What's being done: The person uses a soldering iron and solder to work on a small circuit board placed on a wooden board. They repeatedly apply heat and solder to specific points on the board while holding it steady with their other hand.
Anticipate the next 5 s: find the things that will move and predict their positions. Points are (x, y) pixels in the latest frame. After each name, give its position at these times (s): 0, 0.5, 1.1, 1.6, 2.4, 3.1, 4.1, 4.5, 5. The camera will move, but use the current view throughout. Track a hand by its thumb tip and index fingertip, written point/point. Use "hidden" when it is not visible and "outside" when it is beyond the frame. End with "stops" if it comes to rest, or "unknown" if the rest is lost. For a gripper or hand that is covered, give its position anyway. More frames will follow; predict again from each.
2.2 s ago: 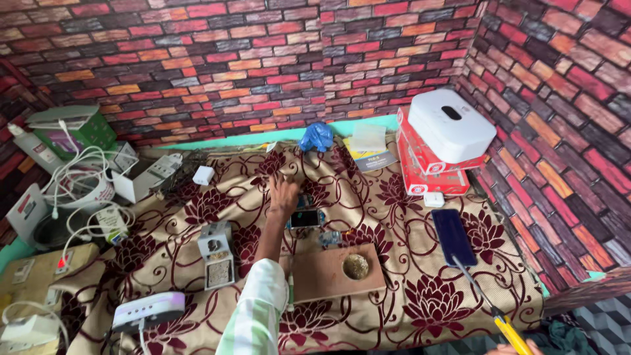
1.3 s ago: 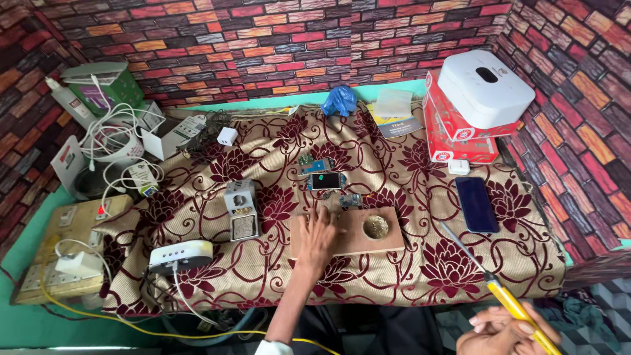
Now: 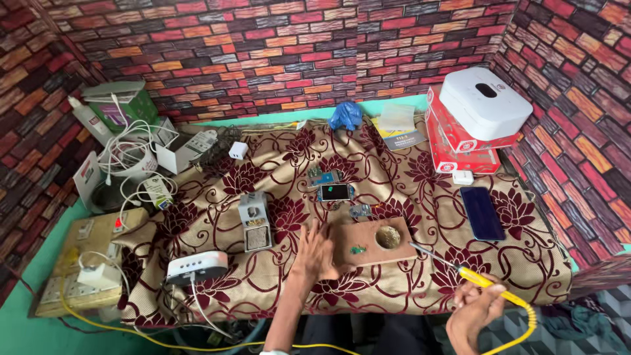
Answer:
yellow soldering iron: (461, 271) (461, 280) (427, 243) (425, 243) (428, 256) (431, 258) (437, 253) stops
small green circuit board: (358, 250) (358, 250) (358, 250) (358, 250) (358, 250) (358, 250) (352, 239) (350, 235) (352, 241)
green screwdriver with white cap: (344, 244) (349, 245) (334, 234) (329, 226) (348, 215) (358, 229) hidden hidden hidden
left hand: (353, 269)/(329, 237) (320, 279)/(325, 259) (322, 254)/(317, 251) (322, 252)/(320, 249) (339, 243)/(342, 242) (336, 252)/(342, 243) (345, 263)/(351, 250) (343, 245)/(340, 232) (349, 246)/(343, 233)
right hand: (502, 284)/(482, 276) (501, 297)/(485, 285) (451, 250)/(442, 246) (452, 247)/(440, 246) (465, 255)/(443, 253) (471, 259)/(445, 254) (474, 256)/(444, 261) stops

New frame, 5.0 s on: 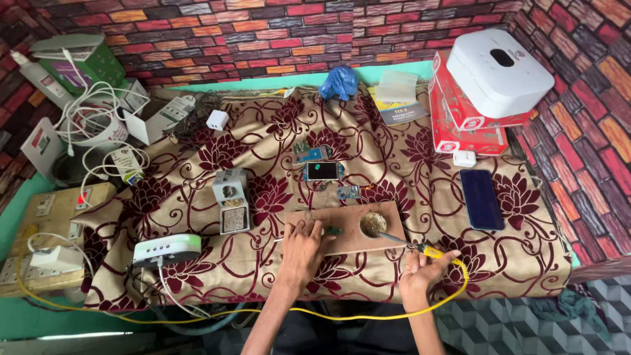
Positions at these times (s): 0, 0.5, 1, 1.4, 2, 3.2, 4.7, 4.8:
yellow soldering iron: (424, 249) (424, 249) (406, 243) (404, 241) (398, 242) (391, 240) (402, 238) (400, 243)
green screwdriver with white cap: hidden (328, 232) (318, 216) (315, 215) (322, 219) (328, 218) (312, 223) (313, 226)
left hand: (330, 237)/(324, 223) (320, 243)/(321, 216) (314, 211)/(324, 205) (308, 211)/(322, 207) (318, 211)/(327, 210) (320, 211)/(335, 211) (311, 223)/(314, 218) (311, 223)/(314, 219)
right hand: (461, 251)/(431, 256) (458, 251)/(430, 252) (445, 236)/(424, 240) (447, 247)/(422, 241) (432, 240)/(412, 243) (422, 237)/(405, 238) (440, 244)/(417, 239) (439, 244)/(415, 239)

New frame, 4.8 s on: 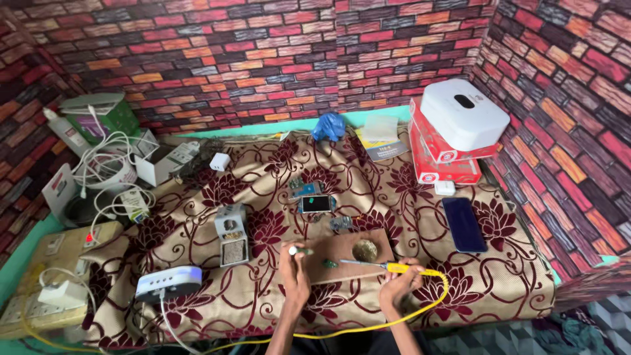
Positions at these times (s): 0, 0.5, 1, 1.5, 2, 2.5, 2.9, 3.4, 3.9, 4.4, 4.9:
yellow soldering iron: (388, 266) (387, 263) (388, 266) (386, 266) (386, 267) (386, 265) (386, 266) (384, 263) (381, 263) (379, 260) (372, 261)
green screwdriver with white cap: (304, 251) (301, 265) (312, 265) (283, 260) (307, 249) (301, 247) (305, 249) (300, 243) stops
left hand: (301, 248)/(304, 245) (293, 266)/(299, 263) (306, 262)/(311, 259) (275, 260)/(282, 255) (299, 245)/(304, 242) (293, 245)/(297, 241) (299, 247)/(307, 243) (290, 241)/(302, 239) (293, 240)/(306, 239) (297, 241)/(306, 237) (298, 239)/(306, 236)
right hand: (424, 264)/(402, 262) (423, 263)/(400, 261) (424, 266)/(402, 264) (424, 265)/(402, 262) (424, 268)/(403, 264) (421, 268)/(402, 264) (427, 265)/(405, 263) (422, 267)/(402, 262) (420, 265)/(400, 263) (411, 258)/(392, 259) (399, 258)/(388, 259)

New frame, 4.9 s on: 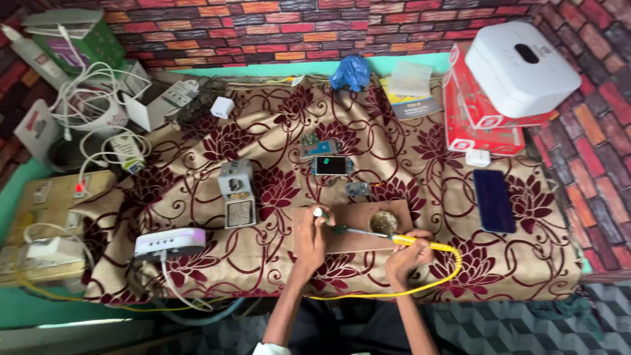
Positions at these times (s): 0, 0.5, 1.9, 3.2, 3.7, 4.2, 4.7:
yellow soldering iron: (394, 239) (396, 238) (397, 235) (389, 236) (387, 230) (374, 225) (370, 225)
left hand: (319, 214)/(327, 210) (316, 209)/(327, 207) (306, 210)/(316, 207) (329, 224)/(328, 221) (325, 222)/(327, 220) stops
right hand: (426, 239)/(411, 238) (427, 240)/(409, 239) (429, 237)/(413, 237) (420, 238)/(403, 235) (416, 229)/(400, 231) (395, 210)/(386, 218) (375, 206)/(374, 216)

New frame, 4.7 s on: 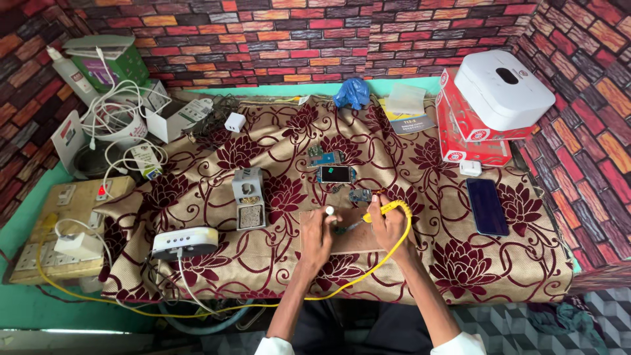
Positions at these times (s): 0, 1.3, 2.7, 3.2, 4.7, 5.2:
yellow soldering iron: (369, 218) (365, 215) (415, 236) (422, 241) (387, 242) (385, 242)
green screwdriver with white cap: (333, 219) (328, 215) (327, 213) (328, 213) (327, 216) (321, 213)
right hand: (373, 200)/(372, 210) (355, 213)/(365, 214) (434, 234)/(430, 242) (450, 237)/(440, 243) (407, 242)/(403, 249) (404, 242)/(401, 248)

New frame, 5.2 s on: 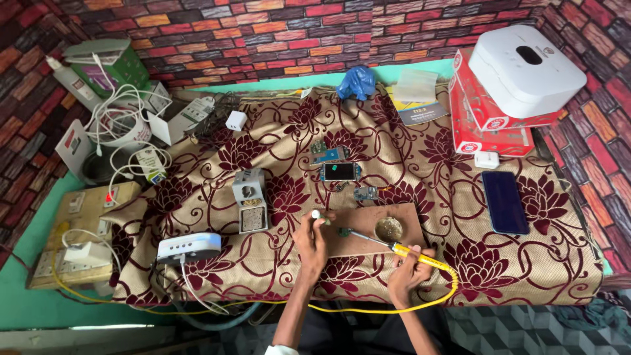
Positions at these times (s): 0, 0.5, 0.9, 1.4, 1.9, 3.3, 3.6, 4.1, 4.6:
yellow soldering iron: (395, 248) (412, 243) (422, 248) (421, 241) (421, 245) (414, 246) (419, 258) (426, 257) (411, 248)
green screwdriver with white cap: (324, 220) (339, 236) (335, 228) (339, 227) (350, 229) (337, 224) stops
left hand: (320, 217)/(325, 212) (330, 232)/(335, 231) (328, 227)/(328, 222) (332, 231)/(331, 225) (342, 225)/(349, 224) (328, 217)/(334, 212) (327, 217)/(333, 212) (320, 218)/(327, 213) (324, 220)/(331, 217)
right hand: (415, 247)/(413, 254) (435, 243)/(420, 249) (447, 253)/(438, 253) (449, 246)/(436, 244) (449, 252)/(434, 248) (436, 249)/(431, 253) (447, 258)/(438, 261) (455, 260)/(439, 259) (436, 243)/(428, 247)

